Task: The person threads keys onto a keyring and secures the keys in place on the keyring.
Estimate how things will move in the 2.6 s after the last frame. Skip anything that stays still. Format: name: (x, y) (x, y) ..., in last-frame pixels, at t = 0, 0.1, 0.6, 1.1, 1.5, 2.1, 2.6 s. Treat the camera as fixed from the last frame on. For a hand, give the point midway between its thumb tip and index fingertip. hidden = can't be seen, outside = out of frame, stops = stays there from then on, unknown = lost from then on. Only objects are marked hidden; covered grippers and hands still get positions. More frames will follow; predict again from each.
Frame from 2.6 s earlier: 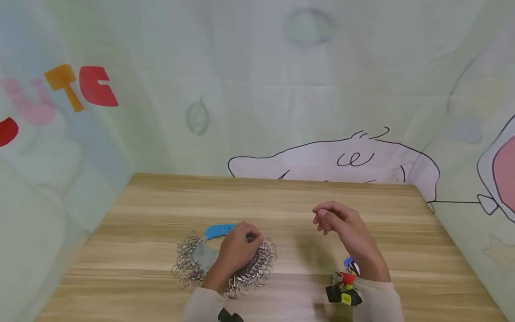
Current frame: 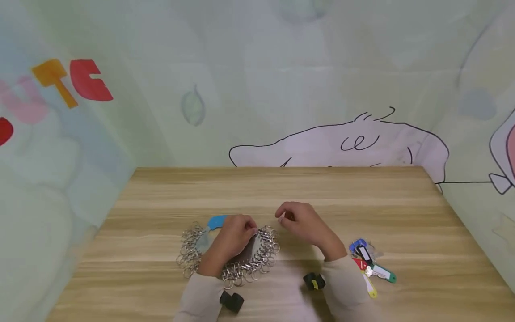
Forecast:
left hand: (248, 229) (248, 228) (246, 229) (243, 219) (243, 220) (243, 222) (257, 229)
right hand: (270, 218) (263, 219) (250, 230) (250, 230) (250, 230) (253, 226) (252, 220)

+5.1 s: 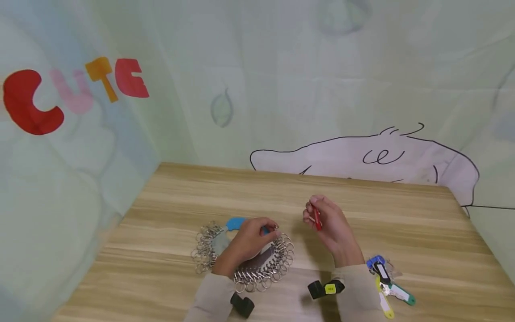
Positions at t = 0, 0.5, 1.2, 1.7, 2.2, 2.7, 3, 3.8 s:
key with red tag: (316, 217) (313, 221) (298, 231) (289, 237) (289, 239) (288, 240) (290, 243) hidden
right hand: (300, 200) (293, 206) (276, 221) (271, 226) stops

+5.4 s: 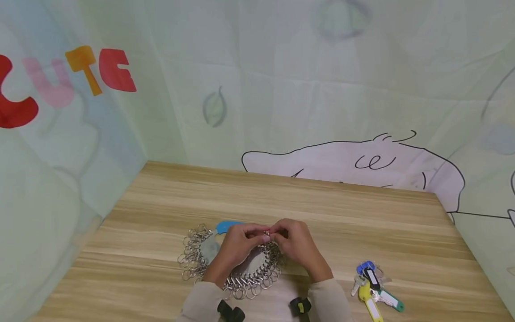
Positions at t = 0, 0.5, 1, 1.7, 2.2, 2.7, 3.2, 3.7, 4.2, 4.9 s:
key with red tag: hidden hidden hidden hidden hidden hidden hidden (274, 246) (283, 232) (284, 229)

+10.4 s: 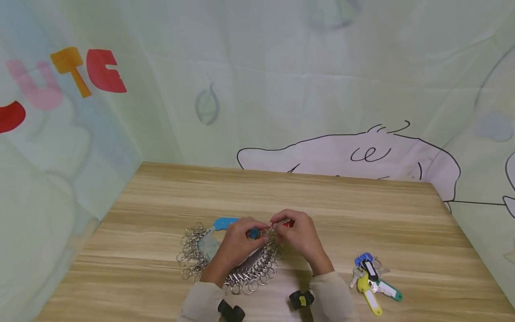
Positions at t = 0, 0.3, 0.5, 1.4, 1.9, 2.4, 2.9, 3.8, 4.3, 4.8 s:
key with black tag: (370, 268) (370, 268) (370, 268) (370, 268) (370, 268) (370, 268) (370, 268) (369, 271) (370, 258) (344, 218)
right hand: (264, 223) (269, 219) (272, 219) (276, 218) (267, 219) (272, 218) (324, 212) (349, 251) (349, 243) (337, 211)

